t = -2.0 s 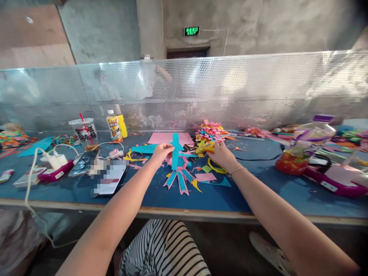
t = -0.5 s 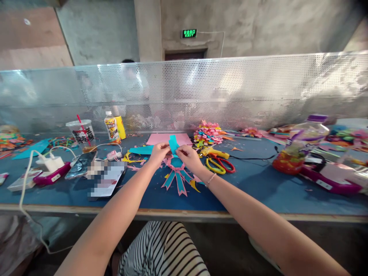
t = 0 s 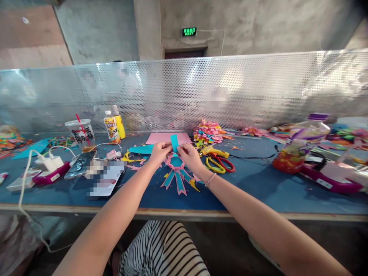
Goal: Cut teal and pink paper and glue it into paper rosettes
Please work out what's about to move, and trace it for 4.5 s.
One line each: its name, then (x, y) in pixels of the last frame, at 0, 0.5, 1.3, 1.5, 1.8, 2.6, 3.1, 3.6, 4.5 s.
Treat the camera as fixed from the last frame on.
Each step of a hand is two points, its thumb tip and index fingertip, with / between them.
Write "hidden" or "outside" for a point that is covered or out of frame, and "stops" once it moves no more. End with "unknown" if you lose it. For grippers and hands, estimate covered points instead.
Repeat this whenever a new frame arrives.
left hand: (175, 146)/(176, 144) (175, 146)/(176, 145) (177, 146)/(176, 148) (179, 149)/(178, 150) (181, 151)/(179, 153) (181, 152)/(179, 153) (181, 152)/(179, 154) (182, 152)/(179, 154) (179, 150)/(176, 151)
right hand: (178, 147)/(178, 153) (179, 147)/(178, 152) (178, 147)/(182, 149) (179, 146)/(180, 147) (180, 146)/(182, 149) (180, 146)/(184, 148) (181, 146)/(183, 148) (181, 146)/(185, 148) (181, 146)/(181, 146)

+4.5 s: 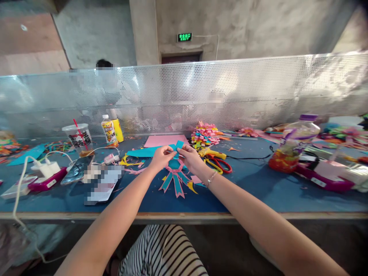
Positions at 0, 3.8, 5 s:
teal paper strip: (177, 146) (169, 150) (172, 153)
yellow hot glue gun: (212, 154) (205, 147) (192, 140)
left hand: (176, 152)/(173, 153) (168, 150)/(165, 152) (173, 153)/(170, 154)
right hand: (178, 148)/(179, 149) (205, 151)/(211, 148) (198, 143)/(197, 137)

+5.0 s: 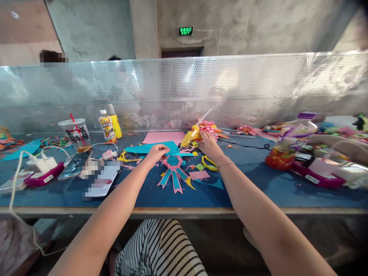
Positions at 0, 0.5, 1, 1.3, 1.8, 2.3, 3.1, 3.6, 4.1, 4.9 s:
pink and teal paper rosette: (173, 166) (173, 166) (173, 166) (173, 166) (173, 166) (174, 167) (173, 156) (171, 151) (173, 153) (170, 146)
teal paper strip: (171, 150) (172, 150) (170, 147) (171, 143) (176, 144) (184, 141) (191, 133) (187, 138) (187, 137) (179, 141)
yellow hot glue gun: (191, 136) (192, 136) (201, 141) (211, 150) stops
left hand: (171, 149)/(168, 151) (173, 151)/(169, 151) (169, 148)/(167, 149) (169, 146)/(166, 147) (175, 149)/(172, 150) (170, 157)/(166, 157) (169, 149)/(167, 138) (166, 147)/(162, 134) (172, 149)/(171, 140) (168, 145)/(161, 132)
right hand: (196, 140)/(196, 133) (198, 139)/(196, 132) (203, 146)/(208, 139) (194, 144)/(193, 143) (176, 147)/(179, 150) (183, 142)/(187, 142) (192, 136)/(194, 137) (188, 140)/(189, 140) (189, 139)/(190, 139) (180, 144)/(181, 143)

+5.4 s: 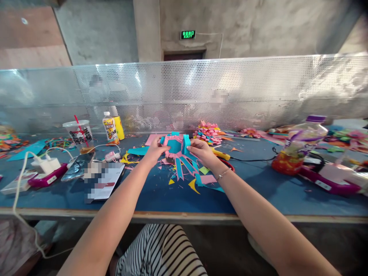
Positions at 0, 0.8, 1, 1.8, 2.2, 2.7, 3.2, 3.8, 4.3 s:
pink and teal paper rosette: (175, 150) (162, 134) (169, 137) (176, 140) (178, 141) (178, 142) (176, 140) stops
teal paper strip: (186, 144) (169, 157) (173, 150) (176, 153) (177, 153) (179, 154) (176, 152) (179, 151) (180, 149)
left hand: (171, 148)/(167, 137) (156, 136)/(148, 135) (163, 139)/(154, 136) (170, 143)/(161, 138) stops
right hand: (187, 148)/(188, 147) (172, 163)/(173, 155) (173, 157)/(175, 152) (177, 148)/(177, 145) (177, 148)/(174, 148) (178, 148)/(174, 146) (178, 154)/(177, 149) (179, 154)/(177, 147) (180, 151)/(183, 149)

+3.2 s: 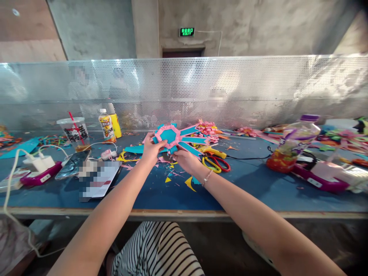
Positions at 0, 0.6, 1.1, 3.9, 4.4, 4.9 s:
pink and teal paper rosette: (173, 138) (174, 139) (172, 137) (167, 143) (168, 157) (168, 163)
teal paper strip: (195, 180) (195, 180) (195, 180) (195, 180) (199, 174) (185, 155)
left hand: (168, 140)/(158, 135) (169, 142)/(160, 136) (167, 140)/(158, 135) (160, 139)/(158, 139) (162, 151)/(160, 149) (166, 151)/(162, 146)

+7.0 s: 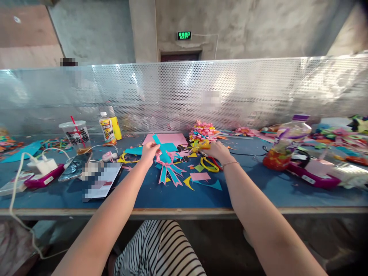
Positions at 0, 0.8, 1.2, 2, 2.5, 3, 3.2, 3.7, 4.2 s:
teal paper strip: (161, 149) (174, 163) (173, 163) (173, 163) (171, 157) (166, 147) (167, 146) (171, 147) (172, 148)
yellow hot glue gun: (202, 145) (189, 135) (189, 135) (190, 134) (199, 140) (209, 152) stops
left hand: (162, 145)/(159, 145) (173, 155)/(170, 153) (174, 156)/(171, 153) (173, 155)/(170, 152) (170, 150)/(167, 149) (167, 147)/(164, 147) (167, 146)/(164, 146) (170, 148)/(170, 146) (171, 150)/(172, 148)
right hand: (201, 149)/(207, 144) (189, 141)/(194, 136) (190, 141)/(193, 136) (193, 140)/(194, 136) (200, 147)/(206, 141) (173, 157)/(169, 157) (170, 155)/(169, 157) (171, 149)/(175, 155) (173, 148)/(177, 154)

